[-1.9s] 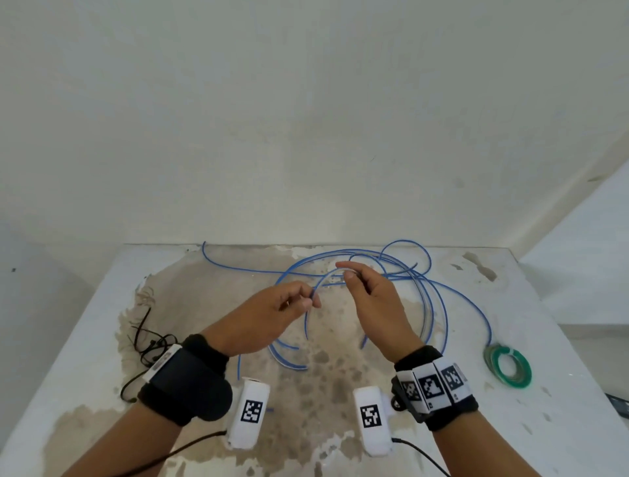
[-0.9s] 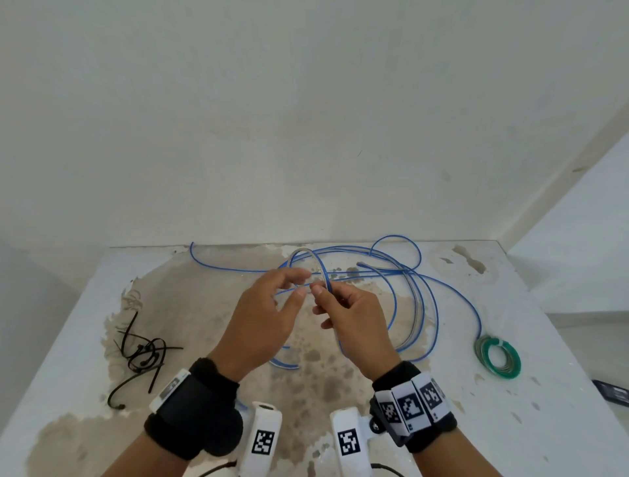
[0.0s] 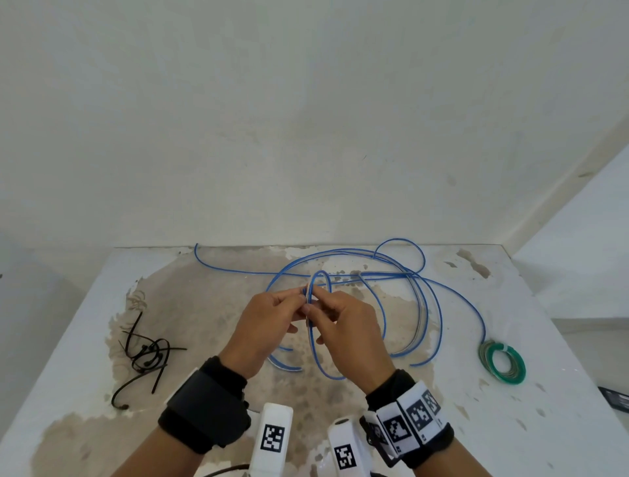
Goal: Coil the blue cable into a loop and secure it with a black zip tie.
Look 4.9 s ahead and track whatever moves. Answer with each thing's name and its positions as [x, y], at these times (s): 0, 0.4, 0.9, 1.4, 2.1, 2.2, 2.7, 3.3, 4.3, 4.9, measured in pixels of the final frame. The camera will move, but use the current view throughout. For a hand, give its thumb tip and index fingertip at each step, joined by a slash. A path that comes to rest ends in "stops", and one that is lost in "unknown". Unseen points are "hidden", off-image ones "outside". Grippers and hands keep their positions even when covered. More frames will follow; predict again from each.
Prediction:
blue cable: [318, 293] [313, 292] [299, 309] [277, 271] [308, 309] [309, 312] [326, 334] [380, 319] [383, 305] [346, 274]
left hand: [303, 292]/[321, 291] [304, 294]/[322, 306] [286, 286]/[294, 306] [254, 260]/[262, 270] [289, 287]/[303, 301] [293, 287]/[307, 306] [331, 282]/[324, 321] [364, 282]/[392, 303] [369, 290]/[379, 290] [331, 267]/[338, 270]
right hand: [306, 306]/[299, 292] [302, 310]/[294, 291] [311, 288]/[303, 285] [299, 311]/[291, 348] [329, 301]/[319, 293] [328, 306]/[316, 296] [342, 343]/[339, 349] [372, 294]/[363, 293] [373, 270]/[368, 279] [394, 269]/[380, 280]

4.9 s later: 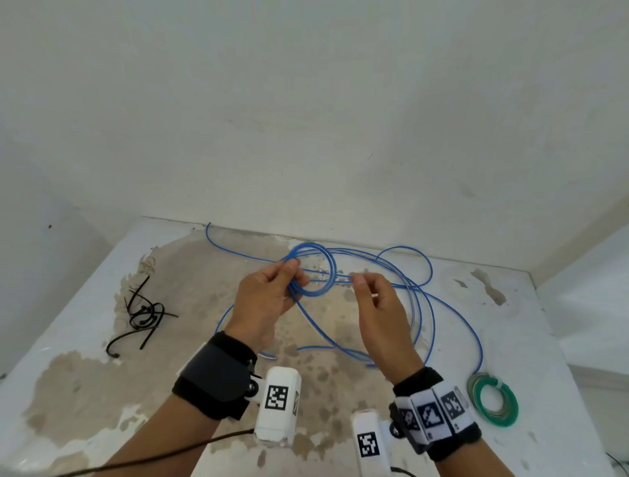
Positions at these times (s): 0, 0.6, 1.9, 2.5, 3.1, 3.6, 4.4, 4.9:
blue cable: [312, 270] [320, 277] [309, 276] [321, 290] [322, 284] [328, 298] [339, 309] [353, 309]
left hand: [296, 261]/[305, 265] [299, 267]/[310, 267] [290, 269]/[301, 270] [299, 280]/[310, 277] [301, 273]/[311, 270] [310, 285]/[321, 285] [320, 289]/[331, 295] [334, 302]/[320, 257]
right hand: [360, 274]/[345, 283] [342, 275]/[333, 282] [355, 281]/[339, 274] [338, 298]/[333, 293] [334, 303]/[334, 288] [352, 283]/[335, 282] [356, 288]/[354, 309] [365, 281]/[369, 301]

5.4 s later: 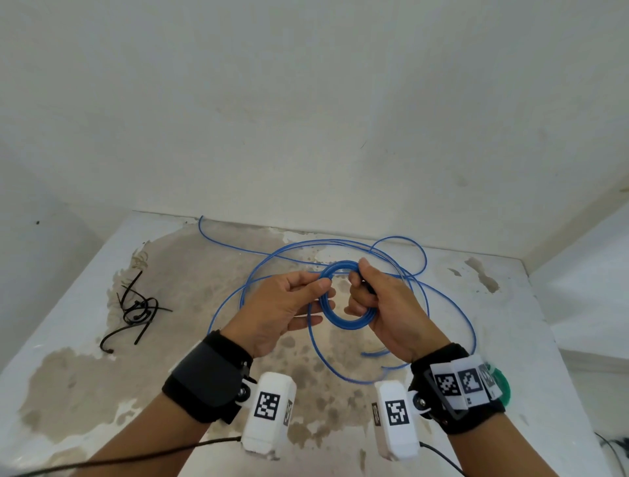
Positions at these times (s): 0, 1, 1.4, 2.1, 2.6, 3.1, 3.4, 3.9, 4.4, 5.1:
blue cable: [348, 296] [336, 300] [296, 279] [249, 272] [246, 249] [261, 259] [264, 268] [265, 276] [263, 303] [232, 230]
left hand: [327, 280]/[330, 280] [320, 285]/[330, 286] [277, 271]/[288, 275] [226, 267]/[238, 270] [227, 245]/[237, 248] [242, 252]/[253, 255] [240, 258]/[253, 259] [244, 263]/[258, 265] [252, 283]/[262, 289] [219, 225]/[228, 228]
right hand: [362, 260]/[350, 286] [341, 261]/[329, 283] [333, 263]/[314, 279] [273, 278]/[269, 285] [313, 265]/[281, 273] [330, 267]/[307, 268] [316, 258]/[317, 249] [306, 259]/[311, 249] [287, 269]/[280, 277] [307, 266]/[299, 272]

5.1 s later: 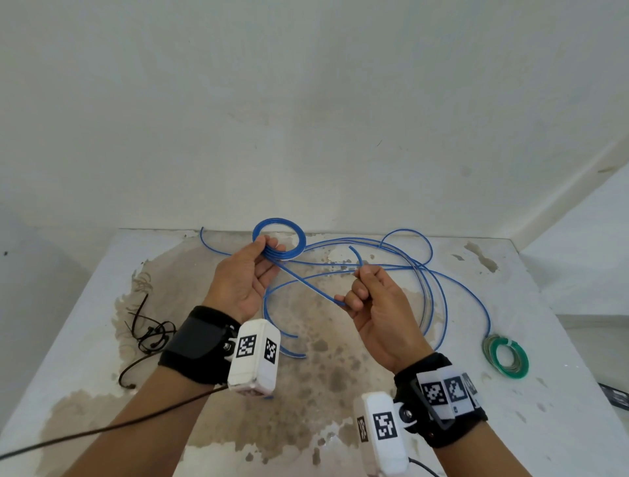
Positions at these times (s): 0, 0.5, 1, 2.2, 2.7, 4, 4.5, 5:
blue cable: [280, 241] [278, 247] [287, 248] [317, 325] [324, 328] [390, 314] [391, 306] [397, 295]
left hand: [262, 237]/[273, 239] [258, 247]/[269, 245] [267, 246]/[281, 247] [312, 298]/[311, 290] [319, 282]/[317, 295] [379, 271]/[379, 282] [384, 268]/[384, 275] [392, 291]/[392, 293]
right hand: [364, 269]/[359, 276] [381, 266]/[372, 269] [390, 257]/[378, 256] [326, 288]/[326, 293] [336, 304]/[334, 296] [394, 277]/[385, 286] [391, 274]/[388, 291] [399, 266]/[400, 283]

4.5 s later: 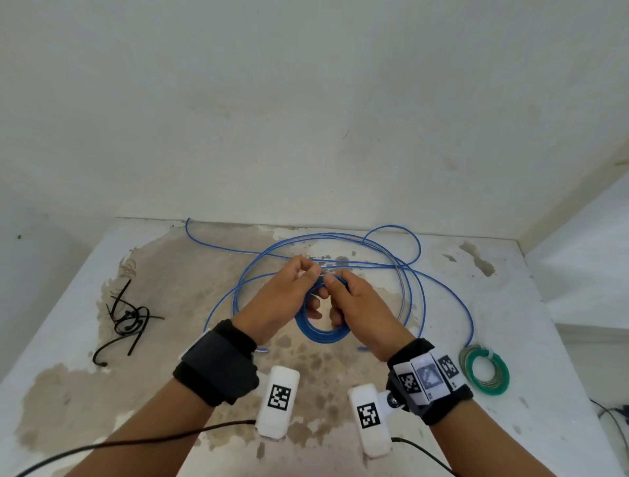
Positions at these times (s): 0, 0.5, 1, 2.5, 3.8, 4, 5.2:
blue cable: [324, 309] [331, 298] [335, 302] [304, 259] [277, 305] [262, 305] [212, 246]
left hand: [320, 268]/[323, 276] [320, 294]/[326, 294] [322, 292]/[330, 295] [289, 262]/[299, 269] [261, 295]/[272, 302] [241, 294]/[257, 297] [200, 247]/[208, 249]
right hand: [327, 275]/[325, 293] [337, 267]/[338, 285] [334, 271]/[334, 287] [336, 254]/[330, 265] [288, 269]/[281, 283] [279, 272]/[270, 284] [301, 265]/[288, 259]

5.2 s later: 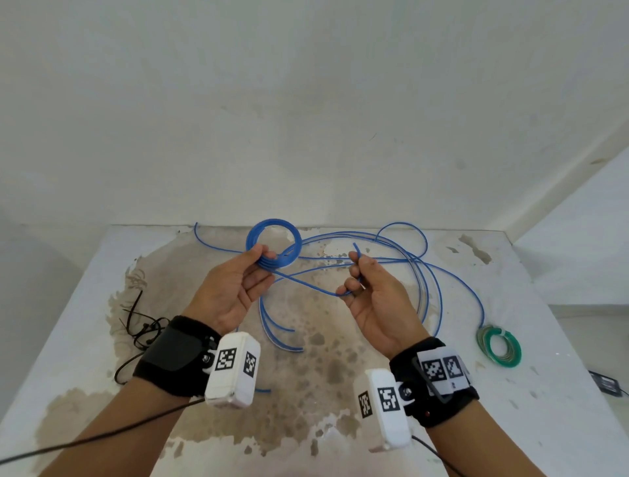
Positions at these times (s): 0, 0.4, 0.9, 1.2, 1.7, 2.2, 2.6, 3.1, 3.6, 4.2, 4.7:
blue cable: [274, 245] [288, 251] [314, 295] [311, 308] [314, 308] [337, 316] [362, 316] [360, 316] [252, 333] [102, 339] [133, 328]
left hand: [260, 247]/[269, 248] [272, 252]/[282, 256] [301, 291]/[306, 299] [303, 298]/[303, 313] [303, 290]/[307, 305] [326, 275]/[329, 299] [353, 272]/[351, 292] [350, 276]/[348, 290] [244, 295]/[243, 308] [90, 311]/[88, 324] [126, 296]/[128, 309]
right hand: [364, 258]/[350, 254] [378, 240]/[365, 235] [330, 248]/[324, 250] [318, 270]/[314, 274] [319, 287]/[322, 279] [342, 295]/[344, 288] [361, 295]/[359, 287] [359, 295]/[357, 286] [252, 302]/[247, 306] [159, 348]/[154, 352] [201, 316]/[189, 317]

